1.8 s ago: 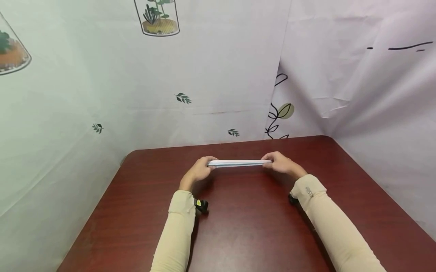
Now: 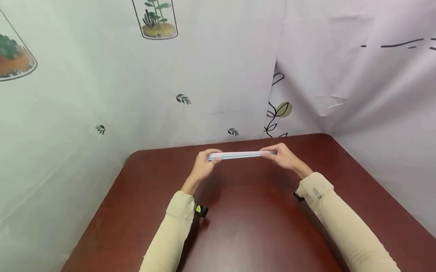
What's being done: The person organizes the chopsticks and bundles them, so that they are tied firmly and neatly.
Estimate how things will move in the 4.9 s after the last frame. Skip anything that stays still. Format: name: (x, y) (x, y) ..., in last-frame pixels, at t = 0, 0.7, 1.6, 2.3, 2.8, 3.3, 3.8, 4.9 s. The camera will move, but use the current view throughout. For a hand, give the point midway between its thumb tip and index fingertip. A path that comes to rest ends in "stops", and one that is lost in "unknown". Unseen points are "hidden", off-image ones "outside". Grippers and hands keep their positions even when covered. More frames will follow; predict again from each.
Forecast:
bundle of pastel chopsticks: (241, 155) (238, 152) (237, 152) (237, 152) (237, 150) (236, 147) (238, 146) (246, 147)
left hand: (220, 158) (216, 154) (214, 154) (213, 154) (214, 154) (212, 150) (216, 149) (228, 149)
right hand: (260, 156) (257, 150) (254, 152) (253, 152) (255, 148) (250, 143) (255, 139) (264, 142)

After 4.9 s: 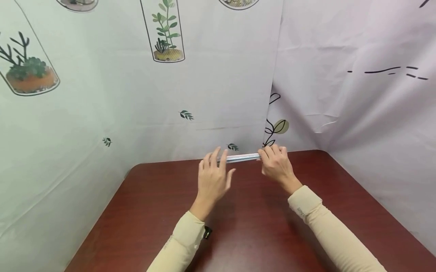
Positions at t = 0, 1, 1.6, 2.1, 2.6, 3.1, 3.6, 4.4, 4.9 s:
left hand: (227, 159) (223, 161) (225, 161) (222, 157) (221, 155) stops
right hand: (260, 153) (254, 155) (254, 155) (255, 154) (254, 152) (255, 150) (259, 150) (283, 156) (286, 175)

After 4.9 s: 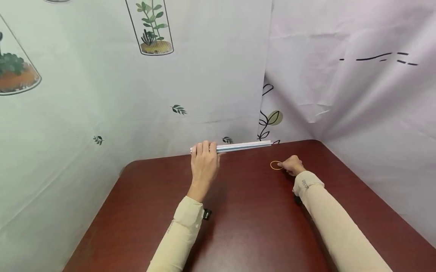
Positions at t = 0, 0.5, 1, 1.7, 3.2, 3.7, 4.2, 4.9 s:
yellow rubber band: (277, 165) (277, 167) (278, 155) (273, 148) (249, 150) (255, 148) stops
left hand: (215, 149) (215, 151) (211, 150) (211, 152) (209, 153) (206, 153) (203, 153) (209, 155)
right hand: (280, 166) (283, 169) (275, 149) (265, 142) (244, 146) (250, 142) (251, 142) (247, 149)

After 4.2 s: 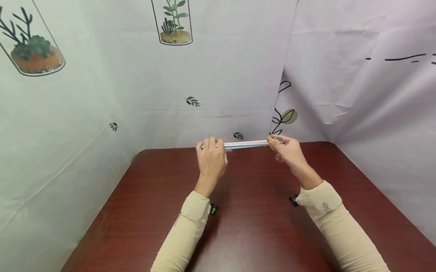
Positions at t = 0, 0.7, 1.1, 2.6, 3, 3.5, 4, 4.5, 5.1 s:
bundle of pastel chopsticks: (239, 144) (243, 146) (244, 145) (240, 144) (245, 146) (248, 148) (247, 148) (248, 148) (245, 145)
left hand: (217, 147) (222, 149) (223, 147) (219, 148) (223, 149) (226, 147) (225, 148) (227, 149) (223, 144)
right hand: (266, 139) (262, 145) (262, 148) (275, 135) (275, 144) (278, 142) (272, 150) (265, 150) (264, 147)

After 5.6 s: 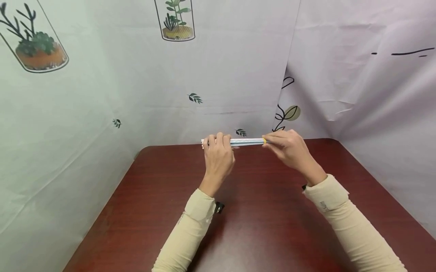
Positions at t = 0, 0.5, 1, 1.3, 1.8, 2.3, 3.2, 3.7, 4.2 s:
bundle of pastel chopsticks: (247, 142) (250, 145) (254, 145) (257, 145) (259, 148) (251, 143) (253, 143) (253, 147) (254, 150)
yellow rubber band: (264, 141) (262, 144) (260, 145) (259, 145) (259, 148) (254, 142) (256, 143) (259, 146) (260, 150)
left hand: (228, 140) (232, 144) (238, 144) (239, 144) (239, 146) (233, 142) (233, 143) (230, 151) (228, 151)
right hand: (260, 144) (259, 148) (255, 147) (254, 147) (253, 150) (260, 142) (264, 138) (268, 146) (272, 150)

